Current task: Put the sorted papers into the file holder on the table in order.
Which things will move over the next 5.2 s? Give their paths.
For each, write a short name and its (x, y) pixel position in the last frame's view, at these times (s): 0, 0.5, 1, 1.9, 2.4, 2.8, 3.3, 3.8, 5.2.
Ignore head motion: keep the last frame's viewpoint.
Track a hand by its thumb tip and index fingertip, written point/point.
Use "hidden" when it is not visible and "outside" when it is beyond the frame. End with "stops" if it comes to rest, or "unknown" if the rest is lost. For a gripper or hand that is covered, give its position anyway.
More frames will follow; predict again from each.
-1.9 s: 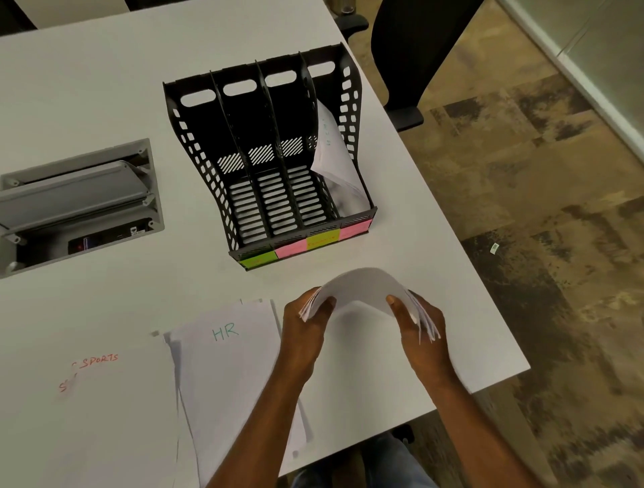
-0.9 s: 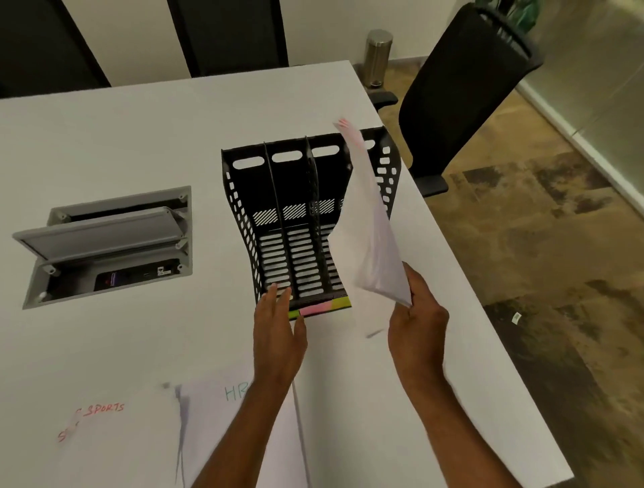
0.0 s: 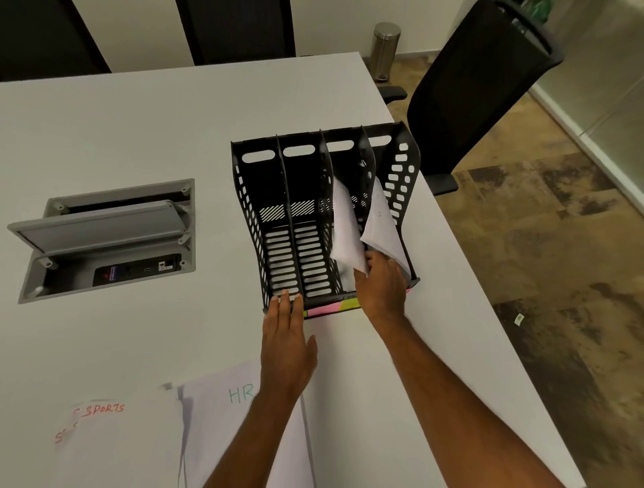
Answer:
paper stack with red heading: (347, 231) (339, 248) stops
paper stack labeled HR in green: (241, 433) (241, 433) (247, 479) (295, 468) (291, 439) (324, 433) (324, 438) (323, 434) (257, 231)
left hand: (313, 334)/(294, 296) (282, 391)/(254, 366) (243, 485)/(213, 464) (229, 438)/(246, 433) (266, 445)/(264, 422) (271, 454)/(266, 432) (276, 444)/(283, 429) (286, 443)/(276, 412) (257, 452)/(245, 399)
right hand: (353, 269)/(369, 255) (346, 395)/(350, 381) (282, 464)/(288, 458) (331, 471)/(335, 447) (329, 446)/(334, 420) (349, 456)/(363, 429) (351, 448)/(350, 433) (352, 438)/(354, 428) (283, 279)/(284, 255)

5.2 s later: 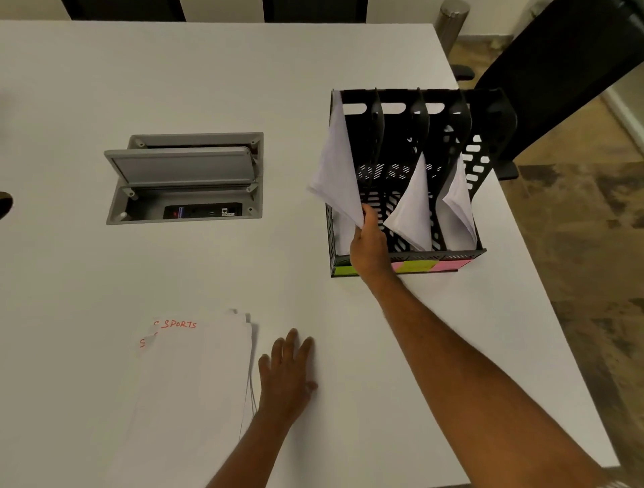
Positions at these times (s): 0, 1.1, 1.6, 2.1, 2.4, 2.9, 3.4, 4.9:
paper stack labeled HR in green: (340, 181) (345, 203) stops
paper stack labeled SPORTS in red: (186, 394) (205, 397) (266, 379) (391, 350) (396, 346) (395, 339) (482, 217) (383, 198)
left hand: (314, 382)/(306, 335) (174, 408)/(143, 407) (232, 393)/(231, 377) (332, 348)/(345, 334) (355, 344)/(368, 341) (358, 350)/(373, 346) (347, 285)/(339, 256) (354, 295)/(347, 260)
right hand: (361, 229)/(363, 208) (247, 408)/(256, 390) (292, 391)/(294, 375) (425, 368)/(428, 338) (421, 360)/(427, 348) (422, 371)/(416, 358) (504, 271)/(504, 262) (404, 267)/(427, 232)

